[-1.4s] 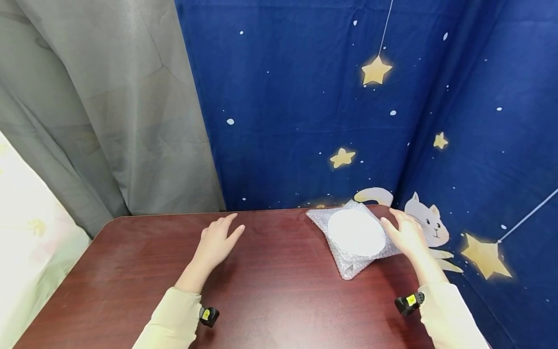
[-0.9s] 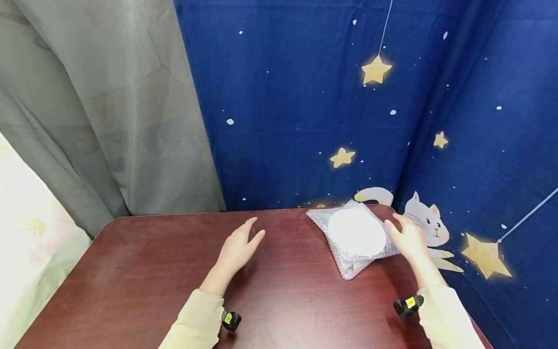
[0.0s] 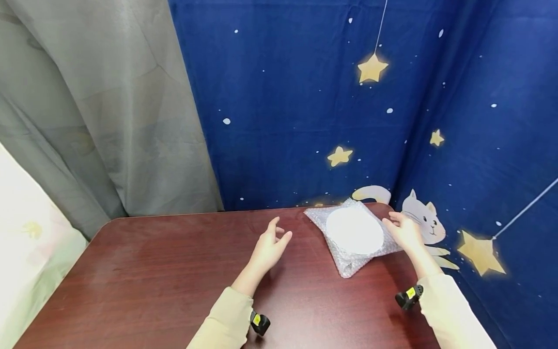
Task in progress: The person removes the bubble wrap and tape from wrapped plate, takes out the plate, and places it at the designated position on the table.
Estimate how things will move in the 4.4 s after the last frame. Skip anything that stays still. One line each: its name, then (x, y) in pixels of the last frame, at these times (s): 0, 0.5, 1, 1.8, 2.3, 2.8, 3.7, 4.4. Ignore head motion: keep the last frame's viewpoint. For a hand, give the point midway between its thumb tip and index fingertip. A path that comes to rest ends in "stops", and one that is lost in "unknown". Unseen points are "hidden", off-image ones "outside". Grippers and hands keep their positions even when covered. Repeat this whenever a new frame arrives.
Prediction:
left hand: (279, 225) (293, 227) (299, 231) (321, 238) (326, 241) (328, 240) stops
right hand: (384, 216) (382, 218) (381, 219) (377, 223) (377, 225) (378, 226) (379, 230) (379, 231)

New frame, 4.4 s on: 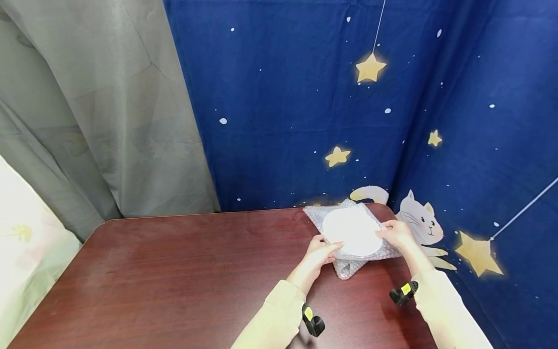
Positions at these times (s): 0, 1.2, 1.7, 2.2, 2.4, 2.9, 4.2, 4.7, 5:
white plate with dark rim: (351, 232) (341, 230) (332, 231) (321, 232) (316, 233) (303, 238) (277, 247) (273, 248) (271, 250)
clear bubble wrap sheet: (351, 232) (341, 231) (332, 232) (322, 233) (317, 234) (304, 239) (278, 248) (274, 249) (273, 251)
left hand: (330, 241) (314, 239) (303, 239) (290, 240) (284, 241) (272, 247) (244, 255) (240, 255) (240, 258)
right hand: (376, 232) (367, 232) (361, 234) (349, 237) (343, 239) (331, 243) (303, 250) (298, 250) (296, 253)

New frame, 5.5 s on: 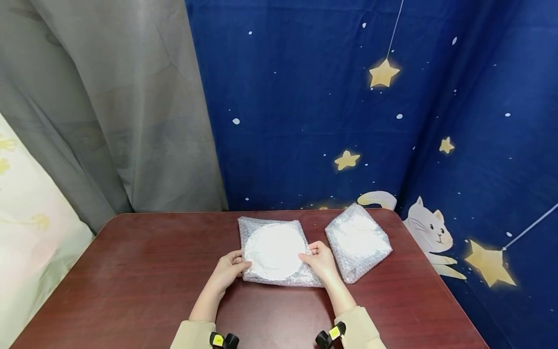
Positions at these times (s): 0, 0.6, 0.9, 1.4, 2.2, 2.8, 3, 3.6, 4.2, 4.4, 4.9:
right hand: (298, 254) (297, 254) (297, 253) (296, 252) (277, 238) (253, 249) (249, 250) (247, 251) stops

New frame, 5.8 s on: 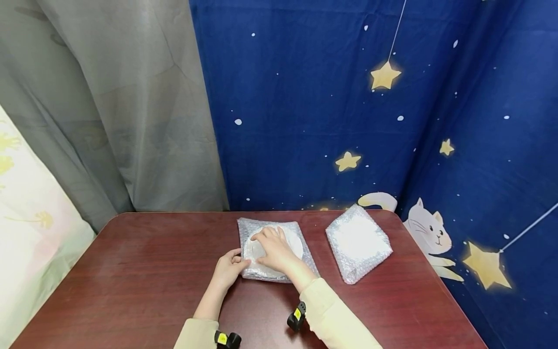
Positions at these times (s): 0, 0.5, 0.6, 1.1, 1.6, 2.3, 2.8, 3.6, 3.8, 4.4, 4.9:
right hand: (249, 251) (254, 244) (255, 243) (266, 239) (278, 239) (285, 233) (288, 232) (316, 232) (320, 233) (324, 238) (312, 245)

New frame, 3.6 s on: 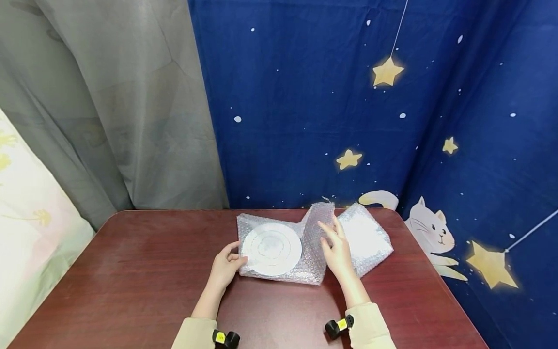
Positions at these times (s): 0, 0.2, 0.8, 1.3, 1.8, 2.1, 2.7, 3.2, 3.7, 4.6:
clear bubble wrap sheet: (282, 248) (283, 248) (284, 249) (284, 249) (282, 249) (282, 249) (281, 249) (281, 250) (280, 253) (279, 259)
left hand: (239, 251) (239, 251) (239, 252) (240, 252) (238, 253) (239, 253) (236, 250) (237, 253) (239, 257) (240, 267)
right hand: (316, 231) (321, 232) (324, 237) (312, 244) (300, 254) (299, 259) (299, 266) (298, 272) (297, 275) unknown

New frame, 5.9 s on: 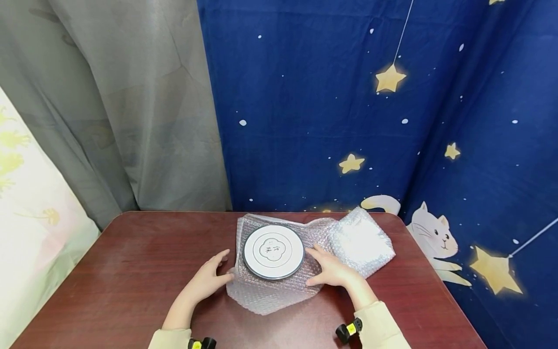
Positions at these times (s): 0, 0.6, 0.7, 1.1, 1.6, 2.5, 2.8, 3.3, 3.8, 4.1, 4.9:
left hand: (226, 263) (220, 263) (218, 262) (214, 261) (202, 256) (202, 267) (205, 271) (207, 272) (211, 273) (218, 272) (233, 262)
right hand: (302, 266) (301, 242) (300, 238) (299, 233) (300, 227) (307, 238) (305, 243) (305, 245) (306, 251) (306, 256) (304, 264)

